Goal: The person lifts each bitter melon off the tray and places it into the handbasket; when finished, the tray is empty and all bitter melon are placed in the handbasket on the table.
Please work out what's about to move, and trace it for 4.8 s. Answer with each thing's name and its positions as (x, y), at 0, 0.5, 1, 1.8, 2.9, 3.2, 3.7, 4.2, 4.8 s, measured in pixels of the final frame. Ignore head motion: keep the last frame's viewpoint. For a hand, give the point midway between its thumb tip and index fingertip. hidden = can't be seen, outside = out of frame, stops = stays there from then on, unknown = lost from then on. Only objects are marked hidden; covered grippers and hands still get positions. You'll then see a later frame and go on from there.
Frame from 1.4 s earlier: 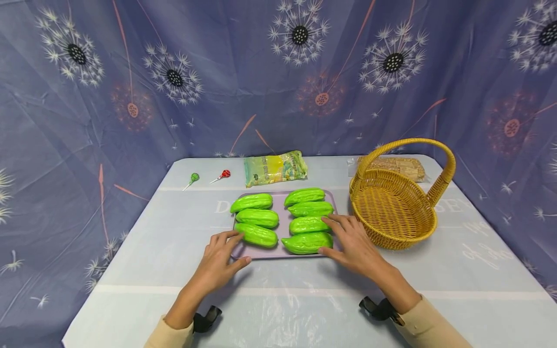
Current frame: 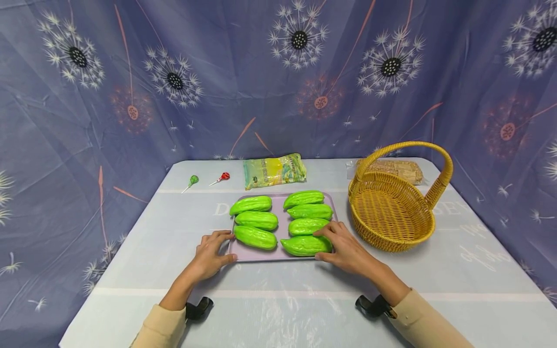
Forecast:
green bitter melon: (306, 246) (305, 245) (310, 240) (356, 219) (391, 224) (390, 226) (389, 231) stops
right hand: (316, 249) (314, 248) (321, 244) (369, 223) (407, 225) (405, 228) (401, 231) stops

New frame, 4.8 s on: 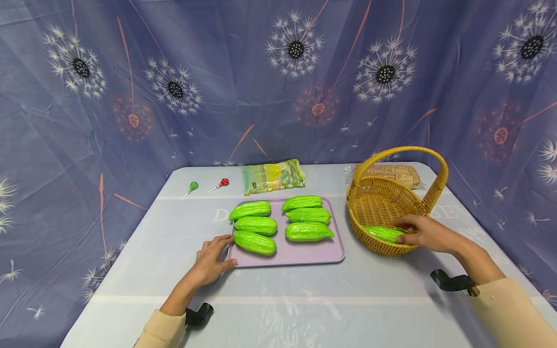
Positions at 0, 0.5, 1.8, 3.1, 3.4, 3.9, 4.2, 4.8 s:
right hand: (396, 232) (389, 226) (336, 227) (310, 231) (309, 231) (309, 234) (311, 236) (318, 231)

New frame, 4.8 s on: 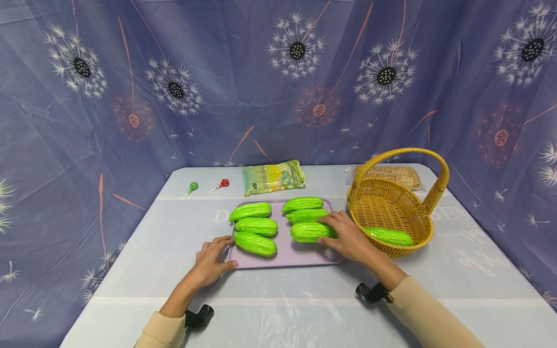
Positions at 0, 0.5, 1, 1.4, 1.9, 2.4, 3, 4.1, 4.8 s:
green bitter melon: (312, 232) (330, 221) (360, 207) (375, 205) (384, 207) (381, 210) (377, 216) stops
right hand: (319, 232) (337, 220) (368, 207) (385, 205) (394, 206) (391, 210) (386, 215) stops

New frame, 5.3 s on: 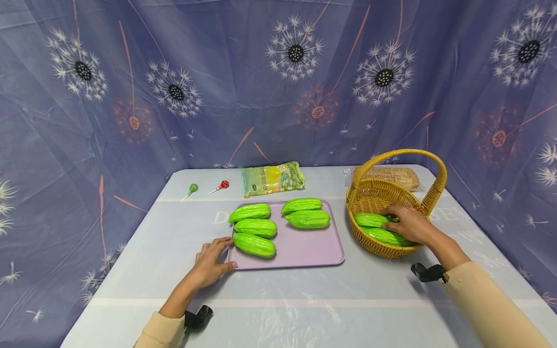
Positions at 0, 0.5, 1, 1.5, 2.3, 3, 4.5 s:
right hand: (384, 220) (385, 220) (384, 219) (379, 216) (348, 216) (320, 219) (311, 216)

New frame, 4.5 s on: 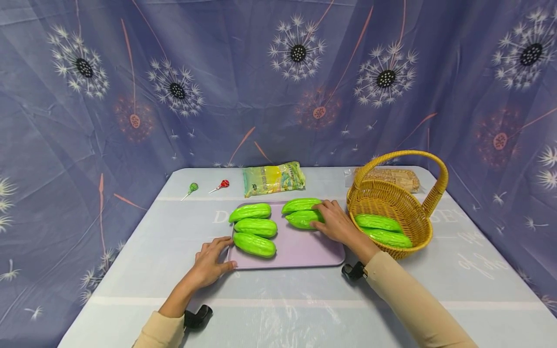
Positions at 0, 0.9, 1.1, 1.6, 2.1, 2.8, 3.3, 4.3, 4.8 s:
green bitter melon: (305, 219) (305, 223) (305, 224) (306, 230) (305, 232) (312, 226) (327, 218) (373, 209) (384, 205)
right hand: (312, 217) (310, 222) (310, 220) (311, 228) (311, 229) (318, 226) (334, 218) (383, 209) (394, 204)

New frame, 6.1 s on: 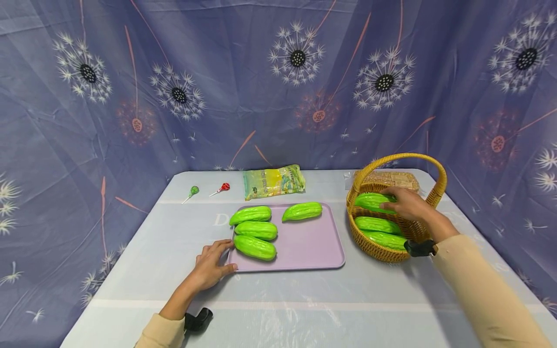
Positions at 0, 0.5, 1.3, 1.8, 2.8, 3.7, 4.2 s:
right hand: (382, 200) (380, 204) (378, 209) (378, 209) (376, 206) (372, 204) (359, 211)

